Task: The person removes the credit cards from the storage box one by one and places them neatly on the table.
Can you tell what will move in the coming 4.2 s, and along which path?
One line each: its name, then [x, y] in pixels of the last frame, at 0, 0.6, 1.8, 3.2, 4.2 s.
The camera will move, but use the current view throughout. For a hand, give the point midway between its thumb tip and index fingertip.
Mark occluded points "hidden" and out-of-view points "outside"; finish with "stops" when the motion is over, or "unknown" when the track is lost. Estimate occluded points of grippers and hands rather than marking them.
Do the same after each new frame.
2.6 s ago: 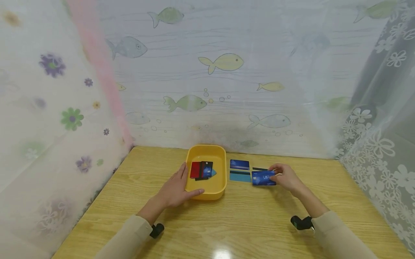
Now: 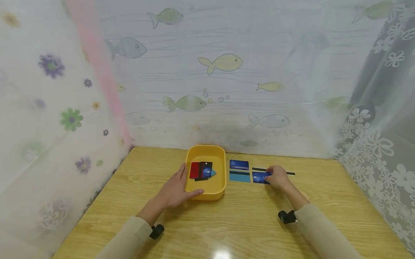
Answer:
right hand: [264, 175] [264, 176] [265, 174] [221, 171] [199, 168]

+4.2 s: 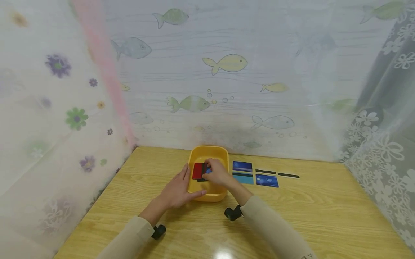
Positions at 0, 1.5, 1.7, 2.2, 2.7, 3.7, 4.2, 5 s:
red card with black stripe: [199, 171] [200, 171] [200, 170] [201, 172] [202, 171] [213, 175] [219, 178] [228, 180]
right hand: [202, 169] [198, 168] [199, 168] [203, 167] [204, 164] [214, 167] [220, 170] [231, 173]

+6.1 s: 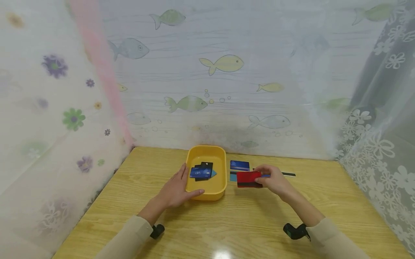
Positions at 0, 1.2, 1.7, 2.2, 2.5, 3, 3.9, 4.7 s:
red card with black stripe: [250, 179] [281, 180] [288, 181] stops
right hand: [252, 176] [284, 177] [291, 177] [292, 176] [291, 177] stops

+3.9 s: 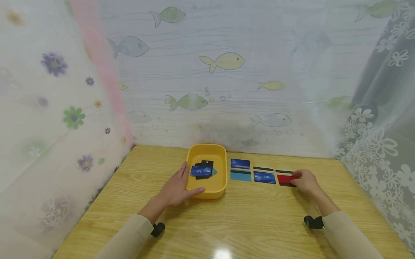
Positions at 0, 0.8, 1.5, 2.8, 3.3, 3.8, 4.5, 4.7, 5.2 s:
right hand: [290, 178] [290, 178] [288, 175] [249, 174] [236, 173] [222, 173] [207, 167] [205, 166] [200, 168]

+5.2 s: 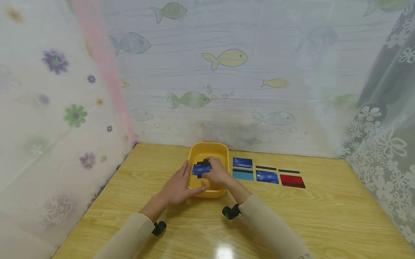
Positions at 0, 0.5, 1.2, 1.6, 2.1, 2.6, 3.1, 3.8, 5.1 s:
right hand: [202, 166] [202, 167] [203, 172] [202, 171] [202, 168] [203, 164] [202, 165] [202, 165] [212, 166]

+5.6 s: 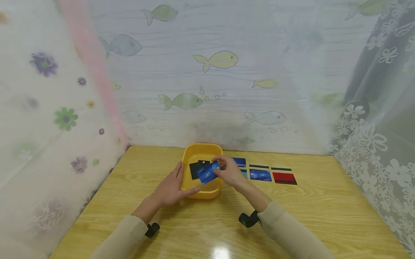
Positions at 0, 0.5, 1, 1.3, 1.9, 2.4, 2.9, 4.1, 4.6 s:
blue VIP card: [209, 173] [215, 172] [220, 172] [223, 172] [237, 172] [240, 182] [239, 187] stops
right hand: [211, 166] [217, 166] [223, 167] [228, 167] [242, 169] [243, 180] [242, 185] stops

